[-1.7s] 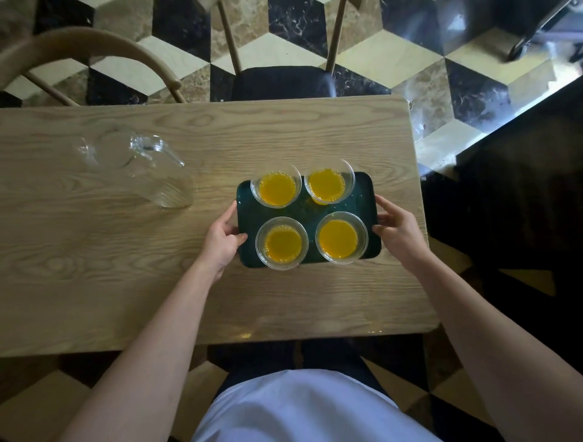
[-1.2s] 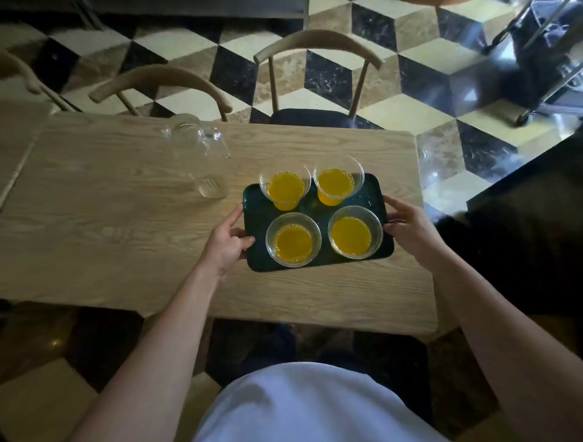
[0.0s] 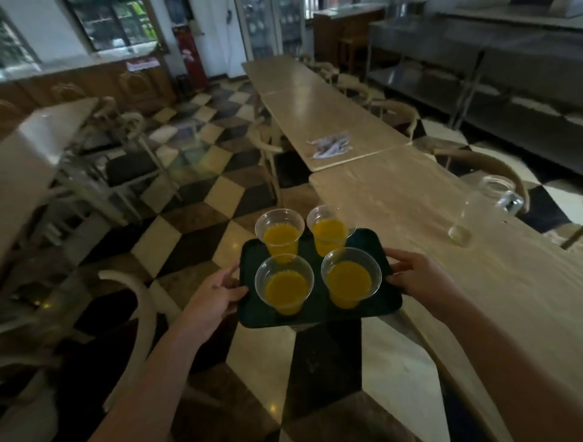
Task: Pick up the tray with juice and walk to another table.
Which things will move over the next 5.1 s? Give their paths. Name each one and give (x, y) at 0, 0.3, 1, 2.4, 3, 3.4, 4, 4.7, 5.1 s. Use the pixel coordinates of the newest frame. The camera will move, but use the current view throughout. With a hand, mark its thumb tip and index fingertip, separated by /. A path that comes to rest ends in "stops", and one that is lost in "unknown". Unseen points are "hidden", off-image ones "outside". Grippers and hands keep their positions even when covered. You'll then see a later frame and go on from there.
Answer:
dark green tray with four cups of juice: (318, 277) (266, 248) (147, 115) outside outside outside outside outside (165, 1)
left hand: (246, 289)/(245, 260) (182, 267)/(189, 240) (23, 138)/(30, 110) outside (70, 1)/outside (86, 8)/(93, 3) (85, 5)/(91, 1) (125, 3)/outside (138, 4)/(142, 1)
right hand: (392, 281)/(379, 250) (345, 241)/(330, 217) (250, 94)/(240, 78) outside outside outside outside outside outside

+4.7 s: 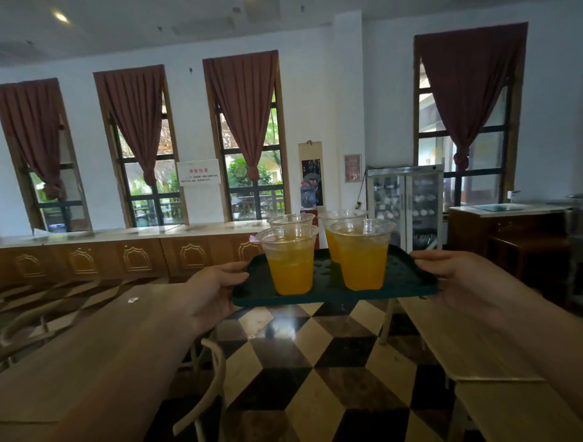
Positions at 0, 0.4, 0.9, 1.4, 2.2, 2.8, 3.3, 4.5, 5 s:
dark green tray with four cups of juice: (332, 275) (335, 249) (318, 217) (313, 214) (336, 204) (350, 200) (370, 202) (422, 203) (428, 199)
left hand: (246, 281)/(259, 268) (279, 251)/(288, 244) (279, 218)/(284, 214) (281, 214)/(286, 211) (313, 205)/(316, 202) (331, 199)/(335, 197) (355, 200)/(359, 198) (412, 201)/(418, 198) (418, 196)/(425, 194)
right hand: (419, 267)/(405, 258) (392, 242)/(384, 236) (356, 215)/(353, 212) (343, 211)/(341, 209) (360, 202)/(357, 200) (368, 200)/(370, 198) (385, 203)/(386, 201) (430, 205)/(434, 202) (436, 201)/(440, 199)

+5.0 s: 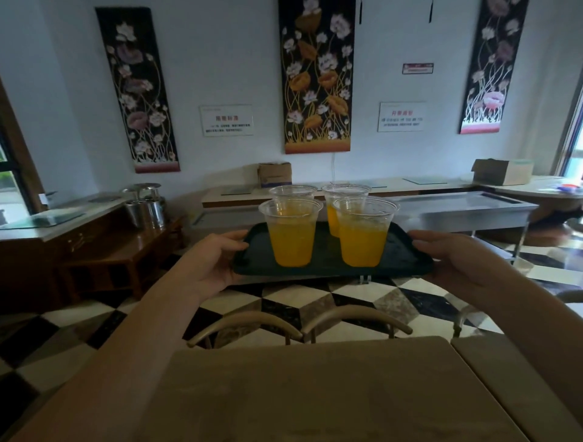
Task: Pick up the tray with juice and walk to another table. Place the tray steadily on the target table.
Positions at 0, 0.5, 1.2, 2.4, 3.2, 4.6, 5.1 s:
dark green tray with four cups of juice: (329, 250) (317, 228) (320, 218) (300, 312) (306, 412) (312, 411) (314, 420)
left hand: (248, 249)/(260, 234) (252, 229)/(263, 215) (266, 220)/(271, 208) (254, 322)/(252, 304) (255, 435)/(256, 418) (267, 429)/(266, 406) (268, 441)/(267, 414)
right hand: (414, 248)/(397, 237) (381, 225)/(368, 215) (373, 212)/(364, 204) (347, 310)/(341, 296) (357, 411)/(350, 391) (357, 418)/(354, 401) (361, 425)/(357, 408)

